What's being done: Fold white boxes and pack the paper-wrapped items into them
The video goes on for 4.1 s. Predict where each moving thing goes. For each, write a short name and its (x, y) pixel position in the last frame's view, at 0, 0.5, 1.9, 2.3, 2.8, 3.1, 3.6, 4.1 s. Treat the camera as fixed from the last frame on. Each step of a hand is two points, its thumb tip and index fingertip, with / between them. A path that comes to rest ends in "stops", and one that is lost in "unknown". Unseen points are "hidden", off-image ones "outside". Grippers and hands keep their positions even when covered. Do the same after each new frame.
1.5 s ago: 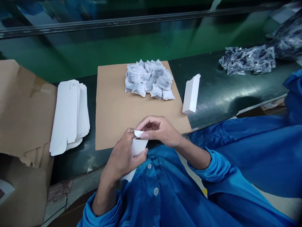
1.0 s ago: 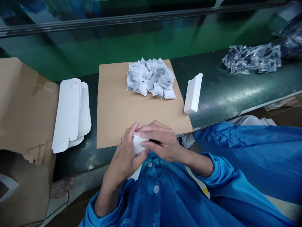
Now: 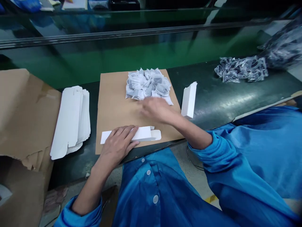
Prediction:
white carton box: (189, 100) (189, 100) (189, 100) (189, 100) (189, 100) (189, 100) (189, 100) (211, 102)
white carton box: (130, 134) (119, 138) (114, 141) (110, 143) (111, 144) (109, 143) (121, 134) (183, 104)
paper-wrapped item: (138, 95) (135, 101) (145, 130) (142, 130) (142, 132) (138, 131) hidden hidden
left hand: (137, 142)/(138, 128) (137, 141)/(148, 132) (137, 141)/(142, 143) (136, 140)/(139, 142) (136, 139)/(141, 140) (134, 138)/(141, 137) (120, 141)/(117, 126) (186, 111)/(189, 105)
right hand: (140, 109)/(139, 107) (139, 106)/(134, 99) (147, 134)/(141, 126) (147, 134)/(142, 127) (149, 137)/(144, 129) (140, 133)/(134, 126) (142, 126)/(134, 115) (216, 109)/(212, 103)

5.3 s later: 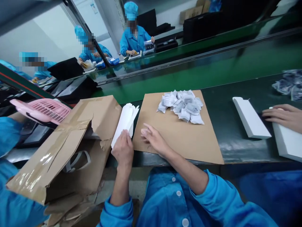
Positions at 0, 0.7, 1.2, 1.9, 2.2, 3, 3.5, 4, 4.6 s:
white carton box: (123, 125) (171, 151) (174, 130) (160, 155) (161, 155) (154, 140) (151, 145) (149, 146) (146, 146)
paper-wrapped item: hidden hidden hidden hidden hidden hidden hidden (183, 132) (171, 144)
left hand: (130, 135)/(129, 130) (155, 149)/(156, 146) (150, 143)/(143, 129) (167, 150)/(164, 139) (169, 151)/(156, 130) (149, 130)/(138, 123) (166, 150)/(165, 136) (165, 151)/(173, 155) (165, 151)/(171, 154)
right hand: (140, 131)/(139, 126) (173, 155)/(167, 140) (176, 139)/(176, 128) (172, 119)/(171, 128) (162, 136)/(162, 136) (165, 154)/(160, 139) (166, 101)/(164, 100) (186, 133)/(185, 128) (175, 147)/(171, 143)

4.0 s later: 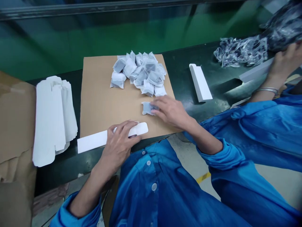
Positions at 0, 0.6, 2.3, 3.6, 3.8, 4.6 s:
white carton box: (109, 137) (105, 138) (193, 92) stops
white carton box: hidden hidden (40, 112) (134, 122) (124, 123) (126, 148)
paper-wrapped item: (149, 108) (138, 127) hidden hidden hidden hidden
left hand: (131, 137)/(141, 138) (131, 137)/(138, 138) (49, 132)/(46, 125) (103, 133)/(96, 120) (124, 135)/(93, 117) (134, 135)/(124, 123)
right hand: (152, 110)/(150, 103) (143, 130)/(137, 126) (177, 85)/(175, 74) (145, 124)/(139, 111) (137, 130)/(133, 114) (121, 125)/(124, 121)

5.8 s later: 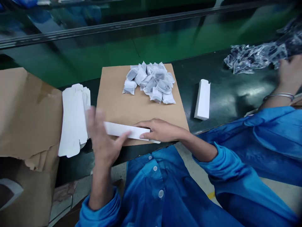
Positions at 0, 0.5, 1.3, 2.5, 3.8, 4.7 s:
white carton box: (126, 131) (119, 139) (117, 140) (112, 145) (193, 95) (194, 96)
white carton box: hidden hidden hidden hidden (72, 114) (144, 140)
paper-wrapped item: (130, 87) (128, 102) (148, 111) (142, 136) hidden hidden
left hand: (129, 129)/(115, 111) (136, 146)/(136, 129) (135, 144)/(143, 145) (127, 144)/(127, 131) (79, 133)/(75, 126) (122, 138)/(121, 136)
right hand: (140, 137)/(132, 128) (131, 102)/(130, 103) (156, 118)/(151, 113) (150, 140)/(145, 143) (202, 87)/(204, 96) (150, 146)/(145, 129)

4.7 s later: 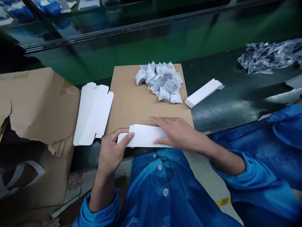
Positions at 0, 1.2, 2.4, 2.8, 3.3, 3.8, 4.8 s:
white carton box: (150, 136) (139, 139) (146, 150) (134, 129) (137, 134) (132, 133) (132, 134)
paper-wrapped item: (141, 77) (141, 77) (141, 77) (141, 77) (137, 78) (164, 116) (159, 134)
left hand: (130, 133)/(129, 131) (146, 132)/(132, 118) (152, 141)/(142, 121) (130, 119)/(117, 114) (145, 139)/(145, 126) (152, 138)/(160, 134) (147, 139)/(157, 141)
right hand: (156, 142)/(152, 126) (145, 141)/(140, 123) (146, 137)/(141, 136) (146, 144)/(143, 120) (138, 78)/(135, 79) (164, 114)/(163, 108) (161, 139)/(157, 134)

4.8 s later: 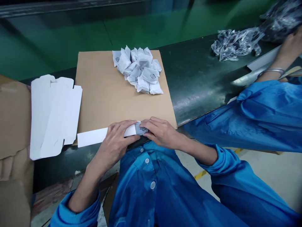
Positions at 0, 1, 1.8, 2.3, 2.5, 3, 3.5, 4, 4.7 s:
white carton box: (108, 134) (101, 138) (184, 96) stops
white carton box: hidden hidden (113, 101) (127, 135) (129, 138) (129, 106) (117, 147) (122, 147) (124, 156)
left hand: (128, 137)/(140, 137) (129, 133)/(135, 120) (112, 143)/(103, 130) (97, 136)/(102, 131) (106, 145)/(108, 136) (88, 145)/(67, 119) (126, 134)/(114, 122) (133, 136)/(108, 119) (133, 140)/(120, 118)
right hand: (143, 134)/(138, 130) (128, 136)/(123, 121) (112, 119)/(111, 108) (132, 144)/(123, 120) (135, 147)/(124, 124) (137, 121)/(135, 106) (121, 126)/(113, 116) (112, 130)/(116, 124) (124, 139)/(115, 134)

